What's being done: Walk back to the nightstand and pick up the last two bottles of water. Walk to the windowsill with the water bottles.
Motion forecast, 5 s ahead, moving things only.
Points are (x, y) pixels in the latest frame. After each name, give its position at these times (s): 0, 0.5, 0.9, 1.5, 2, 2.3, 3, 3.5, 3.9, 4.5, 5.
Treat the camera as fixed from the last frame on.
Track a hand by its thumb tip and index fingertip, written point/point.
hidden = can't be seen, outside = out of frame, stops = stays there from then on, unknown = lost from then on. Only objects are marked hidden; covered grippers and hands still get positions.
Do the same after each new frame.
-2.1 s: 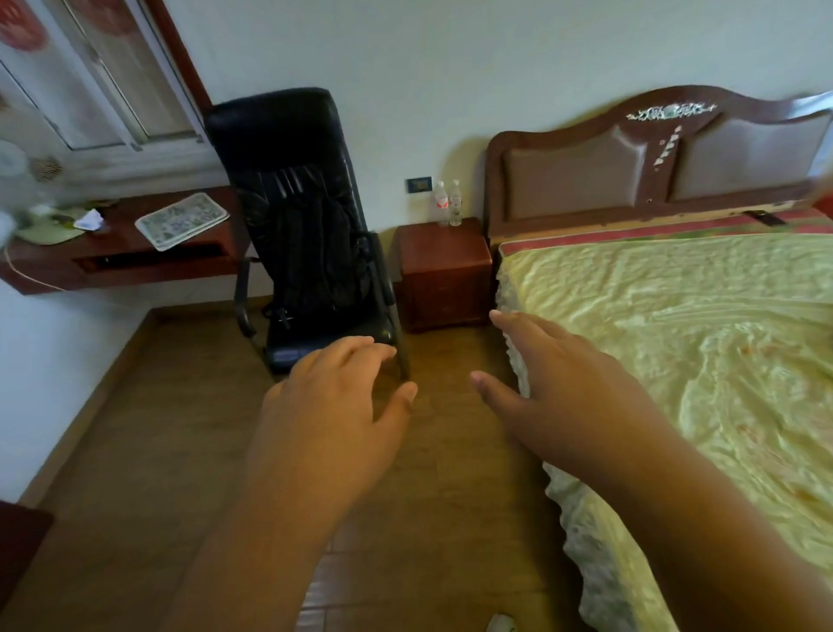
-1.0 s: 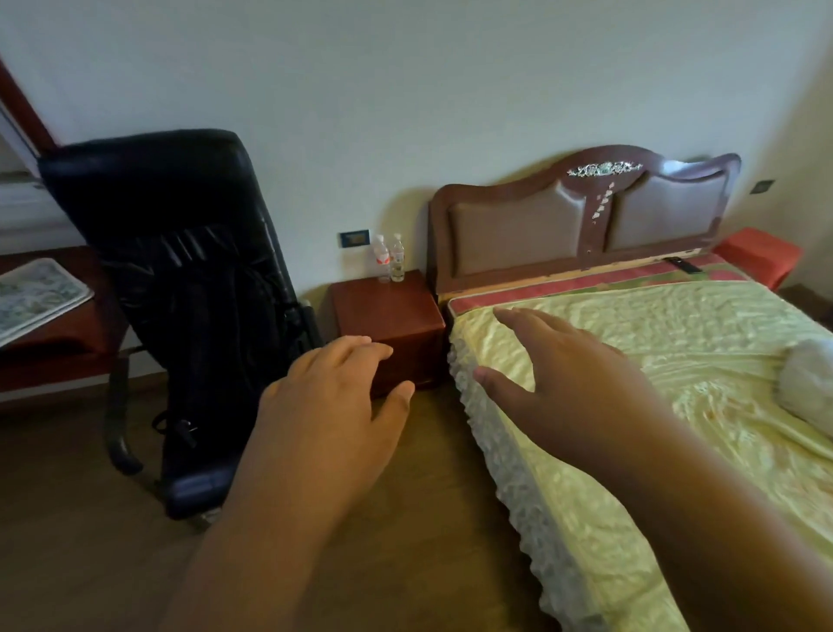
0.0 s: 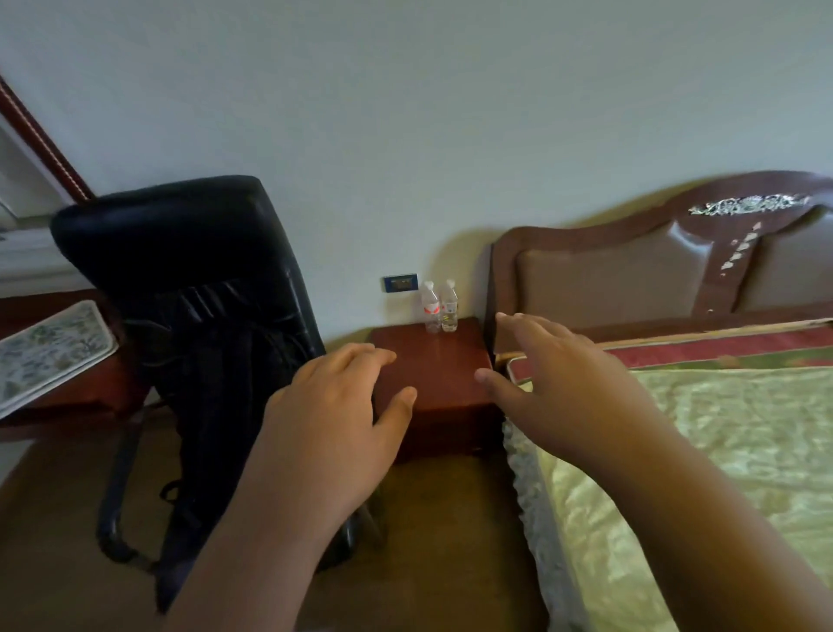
clear water bottle with red label: (431, 308) (431, 308) (431, 308) (431, 308) (431, 308) (431, 308) (431, 306) (432, 310) (419, 262) (393, 129) (379, 106)
clear water bottle with white cap: (449, 306) (449, 306) (449, 306) (449, 306) (449, 306) (449, 306) (449, 306) (449, 307) (442, 258) (435, 120) (431, 88)
left hand: (416, 381)/(399, 339) (445, 291)/(434, 272) (412, 236)/(407, 223) (402, 230)/(394, 224) (425, 252)/(412, 251) (433, 276)/(418, 269) (438, 303)/(424, 289) (435, 300)/(427, 290) (425, 251)/(414, 239) (402, 116)/(386, 91) (398, 91)/(372, 62)
right hand: (476, 366)/(496, 306) (495, 277)/(511, 240) (452, 225)/(471, 198) (442, 218)/(453, 203) (456, 250)/(463, 236) (454, 280)/(466, 271) (440, 304)/(449, 294) (444, 305)/(447, 303) (433, 256)/(441, 246) (424, 113)/(438, 96) (424, 83)/(431, 62)

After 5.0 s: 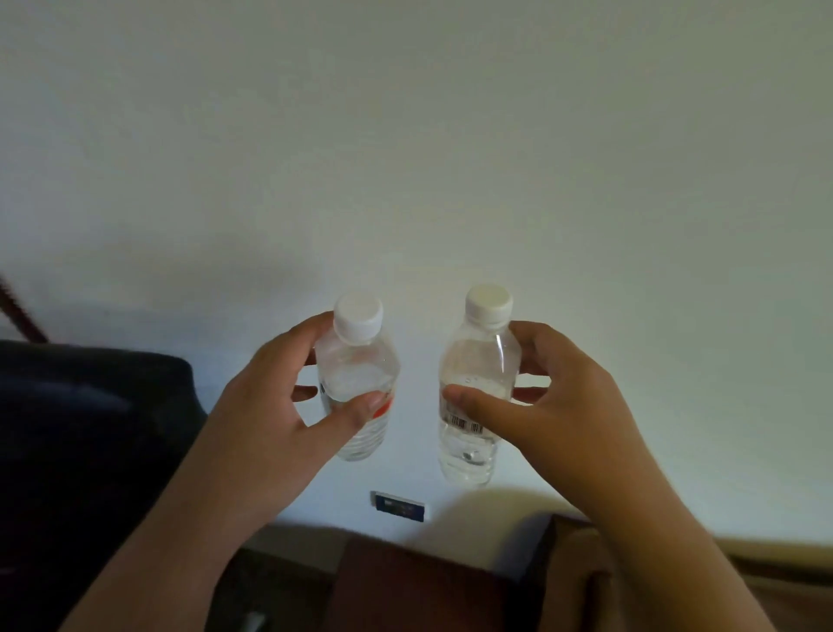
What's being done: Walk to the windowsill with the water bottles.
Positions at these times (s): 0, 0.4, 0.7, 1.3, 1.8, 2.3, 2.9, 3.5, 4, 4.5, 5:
clear water bottle with red label: (358, 381) (146, 520) outside hidden hidden hidden hidden hidden hidden hidden hidden
clear water bottle with white cap: (478, 386) (307, 457) outside hidden hidden hidden hidden hidden hidden hidden hidden
left hand: (381, 408)/(348, 316) (186, 547)/(101, 452) outside unknown
right hand: (454, 397)/(490, 331) (282, 501)/(305, 404) outside unknown

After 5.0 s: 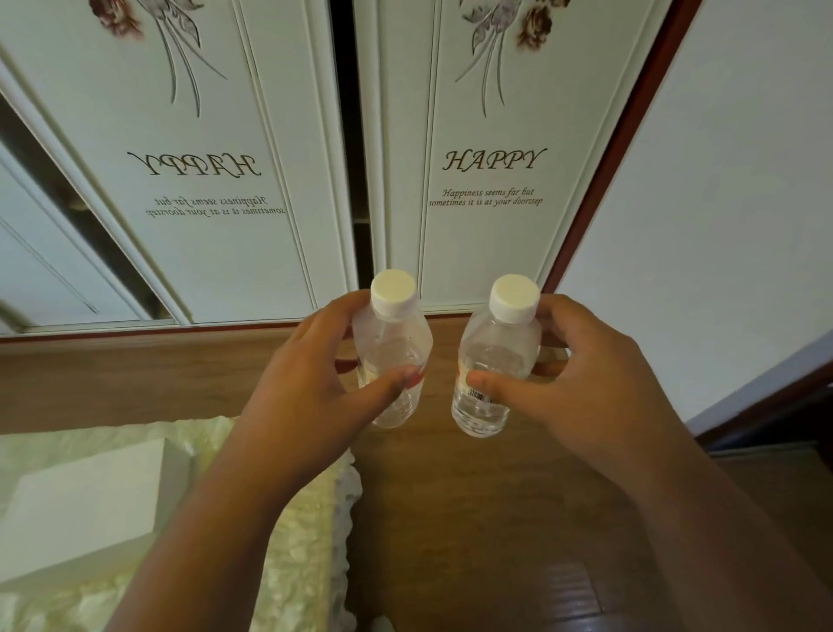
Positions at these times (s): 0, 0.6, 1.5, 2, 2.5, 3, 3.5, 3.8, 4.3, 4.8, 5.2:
clear water bottle with red label: (392, 351) (418, 204) (351, 112) (224, 109) (153, 97) (142, 88) (63, 99) outside outside outside outside
clear water bottle with white cap: (496, 356) (484, 197) (392, 97) (260, 90) (174, 78) (153, 67) (90, 74) outside outside outside outside
left hand: (420, 376)/(379, 290) (439, 214)/(400, 170) (366, 117)/(339, 93) (243, 110)/(200, 89) (174, 96)/(115, 80) (162, 87)/(102, 74) (86, 98)/(21, 86) outside outside outside outside
right hand: (475, 382)/(508, 302) (470, 209)/(487, 165) (385, 109)/(394, 73) (256, 102)/(251, 75) (180, 86)/(150, 64) (162, 74)/(125, 54) (97, 80)/(65, 61) outside outside outside outside

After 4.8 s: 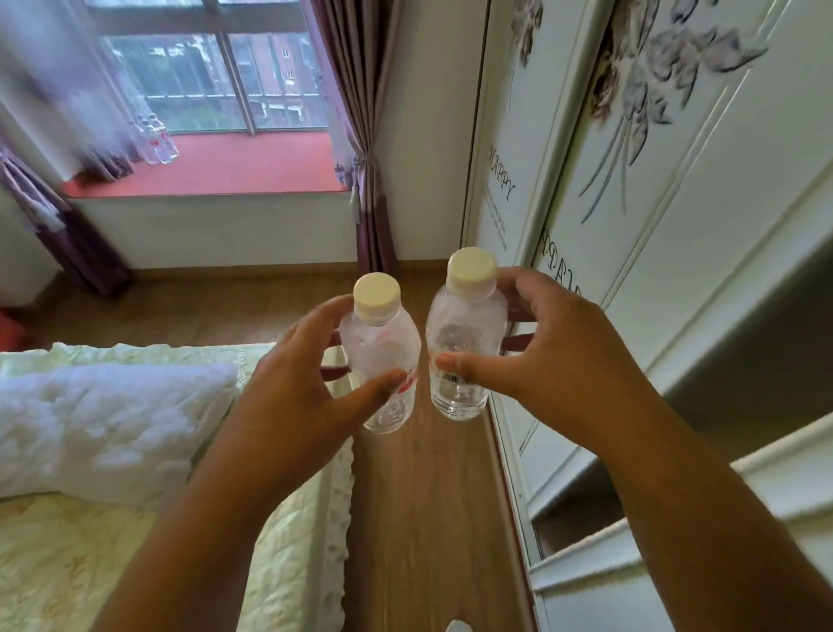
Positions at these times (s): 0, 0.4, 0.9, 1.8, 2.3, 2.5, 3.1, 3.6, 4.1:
clear water bottle with red label: (381, 354) (384, 274) (334, 192) (322, 110) (344, 98) (340, 93) (282, 68) (215, 68) (191, 63)
clear water bottle with white cap: (466, 335) (458, 263) (381, 187) (363, 105) (379, 90) (373, 88) (311, 63) (239, 58) (208, 53)
left hand: (406, 385)/(367, 294) (404, 295)/(376, 236) (343, 206)/(330, 163) (334, 117)/(314, 94) (356, 103)/(334, 84) (349, 97)/(331, 82) (290, 70)/(272, 53) (227, 71)/(200, 56) (204, 65)/(172, 54)
right hand: (439, 359)/(473, 277) (440, 283)/(462, 229) (364, 203)/(389, 163) (353, 112)/(363, 90) (373, 96)/(379, 78) (367, 94)/(374, 77) (305, 69)/(311, 52) (239, 63)/(233, 51) (211, 58)/(197, 45)

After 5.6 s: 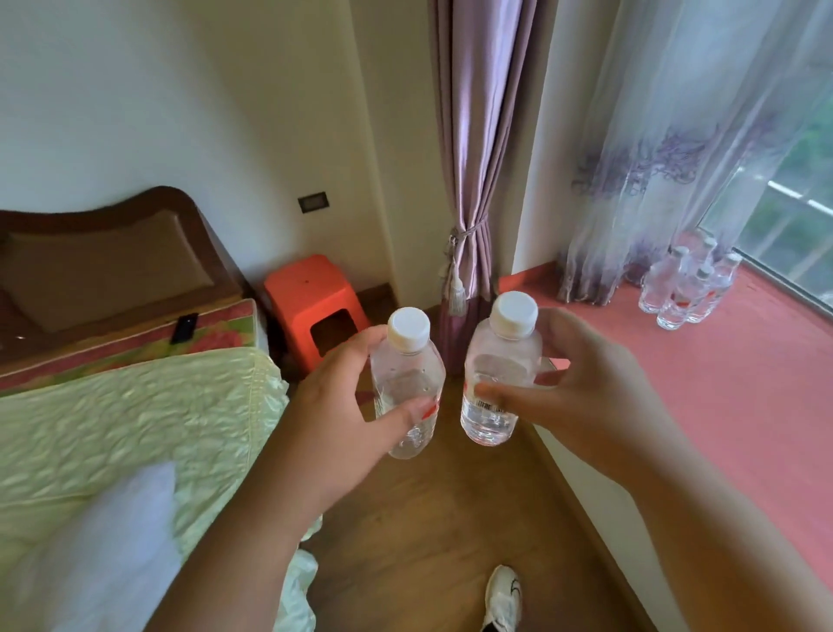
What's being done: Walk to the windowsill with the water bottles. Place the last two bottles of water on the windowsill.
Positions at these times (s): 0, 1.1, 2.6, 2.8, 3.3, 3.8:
clear water bottle with red label: (407, 383) (556, 138) (643, 259) (644, 271) (643, 281) (644, 279)
clear water bottle with white cap: (501, 369) (607, 159) (669, 279) stops
left hand: (433, 401)/(393, 324) (560, 149)/(568, 114) (640, 265)/(655, 256) (641, 277)/(655, 267) stops
right hand: (478, 398)/(507, 314) (586, 169)/(631, 138) (655, 279)/(686, 273) (656, 288)/(685, 281) (654, 292)/(671, 285) (659, 283)/(676, 283)

